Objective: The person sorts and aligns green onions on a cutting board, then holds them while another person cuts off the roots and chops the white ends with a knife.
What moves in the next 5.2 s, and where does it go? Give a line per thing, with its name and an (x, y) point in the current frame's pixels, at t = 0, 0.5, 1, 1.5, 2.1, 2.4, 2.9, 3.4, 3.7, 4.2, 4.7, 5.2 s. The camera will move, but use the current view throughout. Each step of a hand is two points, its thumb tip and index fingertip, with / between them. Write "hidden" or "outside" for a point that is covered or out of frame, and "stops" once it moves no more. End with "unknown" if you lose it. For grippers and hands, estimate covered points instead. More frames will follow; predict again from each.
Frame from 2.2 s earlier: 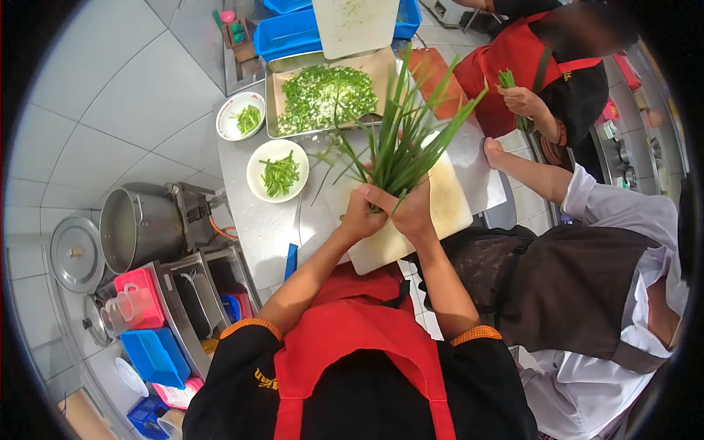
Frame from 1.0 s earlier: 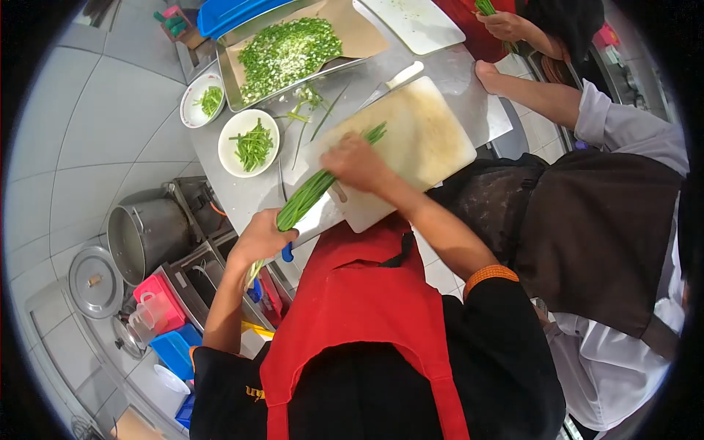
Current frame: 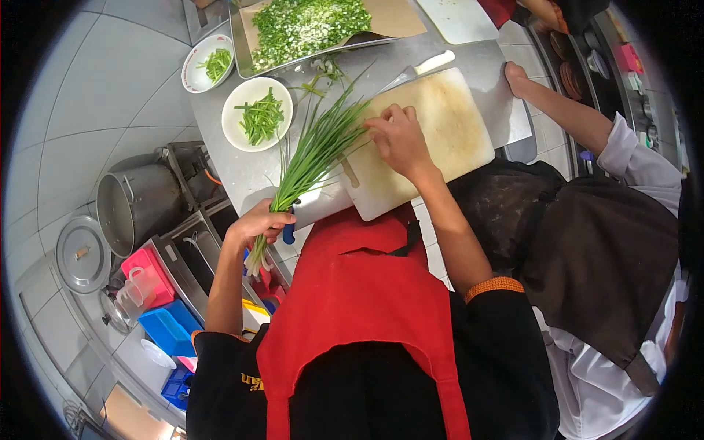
bunch of green onions: (306, 167) (305, 169) (304, 186) (308, 193) (309, 197) (312, 200) (289, 194) (229, 204) (199, 197) (188, 181) (193, 169) (268, 201)
stained white cutting board: (416, 143) (416, 143) (416, 143) (416, 143) (416, 143) (416, 143) (416, 143) (409, 140) (405, 140) (379, 152) stops
left hand: (297, 219)/(283, 216) (294, 221)/(285, 218) (289, 236)/(287, 235) (296, 243)/(290, 241) (301, 255)/(290, 248) (301, 256)/(292, 250) (287, 257)/(281, 252) (252, 248)/(252, 247) (202, 197)/(214, 199) (176, 166)/(184, 165) (202, 135)/(211, 150) (240, 185)/(241, 187)
right hand: (378, 134)/(368, 124) (374, 127)/(371, 120) (413, 71)/(410, 65) (334, 127)/(330, 123) (343, 159)/(337, 153) (337, 158)/(331, 155) (362, 71)/(351, 51) (446, 116)/(481, 107) (444, 118)/(479, 109) (419, 133)/(457, 126) (304, 224)/(302, 155) (356, 195)/(360, 180)

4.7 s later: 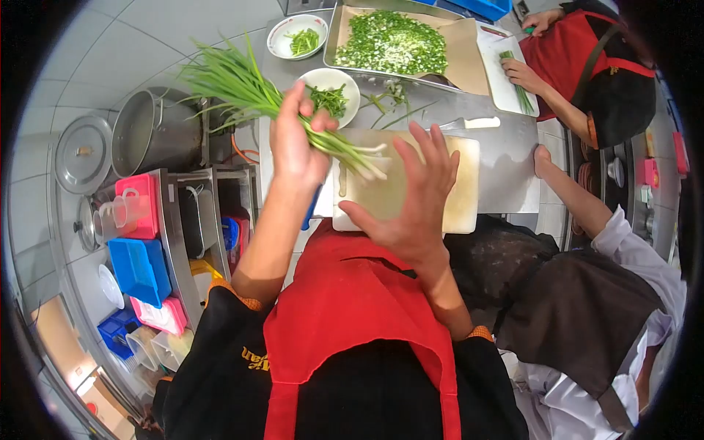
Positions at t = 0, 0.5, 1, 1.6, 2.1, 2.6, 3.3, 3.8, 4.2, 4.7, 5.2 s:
bunch of green onions: (275, 108) (310, 176) (367, 171) (361, 170) (360, 171) (360, 164) (363, 167) (357, 170) (355, 165) (359, 159) (357, 159)
white-handled knife: (463, 124) (463, 124) (463, 124) (463, 124) (463, 124) (463, 124) (463, 124) (463, 126) (487, 141) (474, 229) (458, 254)
left hand: (301, 84)/(301, 101) (290, 150)/(288, 154) (327, 138)/(311, 127) (422, 183)/(431, 163) (430, 176)/(436, 166) (459, 174)/(459, 137) (318, 175)/(323, 150) (433, 174)/(433, 163) (432, 162)/(432, 155) (431, 184)/(433, 177) (410, 210)/(416, 205)
right hand: (358, 198)/(398, 137) (388, 203)/(397, 192) (431, 200)/(435, 195) (460, 180)/(464, 166) (475, 174)/(475, 172) (647, 145)/(648, 130) (452, 158)/(451, 155) (480, 132)/(470, 118) (500, 160)/(497, 143) (470, 237)/(475, 235) (458, 261)/(460, 259)

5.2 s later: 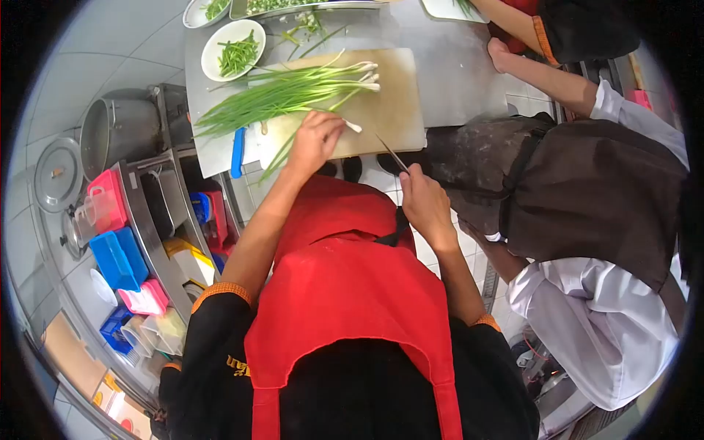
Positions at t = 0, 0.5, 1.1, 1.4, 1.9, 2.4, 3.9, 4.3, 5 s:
white-handled knife: (405, 168) (394, 153) (402, 162) (413, 185) (416, 170) (388, 171) (382, 167) (379, 173) (382, 175)
left hand: (339, 129)/(343, 122) (336, 125)/(340, 118) (335, 123)/(340, 118) (346, 112)/(347, 105) (337, 133)/(350, 124) (314, 146)/(327, 136) (323, 143)/(325, 138) stops
right hand: (404, 175)/(409, 174) (398, 161)/(402, 160) (411, 175)/(412, 170) (414, 192)/(422, 196) (416, 177)/(424, 184) (383, 174)/(393, 176) (384, 172)/(392, 174) (387, 182)/(391, 179) (390, 184)/(393, 182)

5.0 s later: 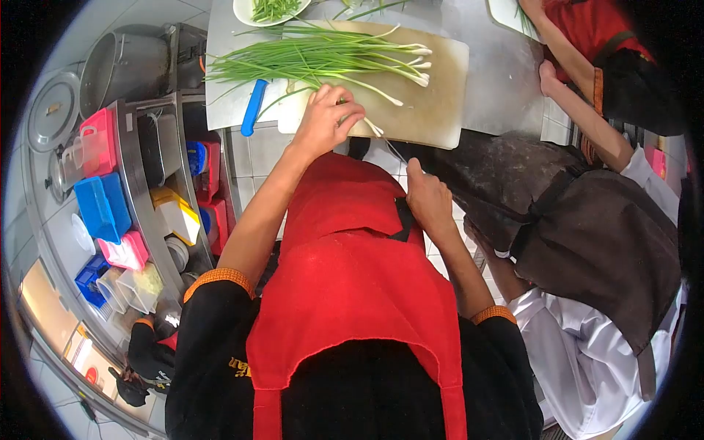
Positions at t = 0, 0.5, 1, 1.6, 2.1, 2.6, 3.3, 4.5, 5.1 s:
bunch of green onions: (313, 58) (313, 58) (313, 58) (313, 58) (313, 58) (313, 58) (313, 58) (325, 55) (329, 53)
white-handled knife: (408, 166) (426, 185) (431, 177) (407, 170) (401, 162) (402, 162) (388, 165) (435, 175) (443, 175)
left hand: (359, 117)/(362, 113) (379, 94)/(389, 80) (371, 103)/(385, 98) (348, 121)/(360, 112) (350, 120)/(355, 115) (350, 120)/(357, 115) (350, 120)/(355, 115) (384, 93)/(387, 88) (382, 104)/(394, 99)
right hand: (414, 176)/(418, 176) (424, 191)/(428, 194) (432, 184)/(432, 191) (406, 174)/(413, 179) (404, 172)/(408, 172) (405, 171)/(410, 172) (390, 179)/(395, 175) (431, 180)/(435, 187) (440, 180)/(443, 188)

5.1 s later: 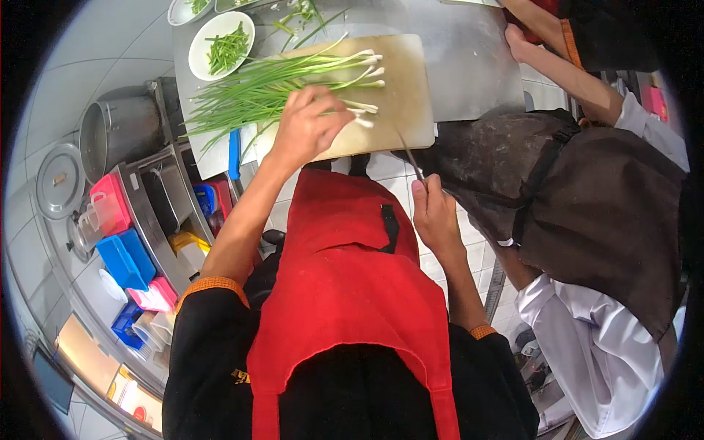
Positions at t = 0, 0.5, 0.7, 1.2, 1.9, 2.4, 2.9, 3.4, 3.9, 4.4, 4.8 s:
white-handled knife: (420, 177) (390, 181) (388, 179) (382, 176) (413, 191) (427, 174) (414, 151) (411, 144) (405, 148) (423, 185) (430, 163)
left hand: (341, 123)/(350, 116) (329, 147)/(332, 142) (330, 147)/(333, 141) (329, 146)/(332, 141) (354, 112)/(360, 101) (363, 113)/(369, 105) (351, 110)/(357, 106) (350, 110)/(355, 108) (349, 109)/(355, 107) (361, 91)/(366, 79) (355, 76)/(359, 70)
right hand: (417, 183)/(424, 190) (390, 186)/(401, 189) (390, 185)/(399, 188) (392, 189)/(394, 186) (410, 197)/(418, 202) (424, 180)/(433, 187) (416, 157)/(425, 164) (420, 152)/(424, 155) (412, 160)/(413, 157) (421, 191)/(428, 195) (429, 170)/(436, 176)

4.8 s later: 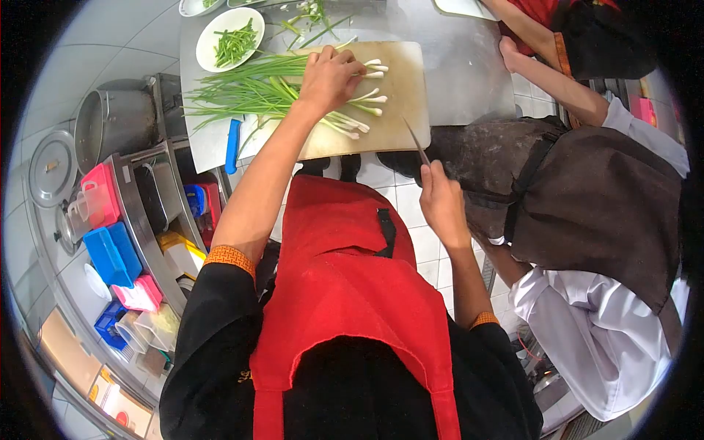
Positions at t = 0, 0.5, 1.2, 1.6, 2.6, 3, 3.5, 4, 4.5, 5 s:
white-handled knife: (426, 162) (406, 123) (404, 112) (401, 111) (430, 115) (428, 106) (408, 105) (409, 108) (417, 114) (428, 125)
left hand: (356, 78)/(360, 72) (338, 93)/(346, 90) (338, 93)/(344, 87) (340, 93)/(344, 88) (361, 85)/(358, 76) (358, 71)/(356, 67) (353, 79)/(354, 73) (352, 79)/(353, 75) (352, 79)/(353, 74) (356, 84)/(359, 74)
right hand: (425, 168)/(431, 175) (405, 125)/(414, 130) (400, 115)/(410, 118) (400, 113)/(404, 113) (430, 120)/(436, 128) (428, 109)/(436, 119) (407, 110)/(412, 113) (412, 115)/(414, 117) (426, 126)/(423, 122) (429, 132)/(437, 139)

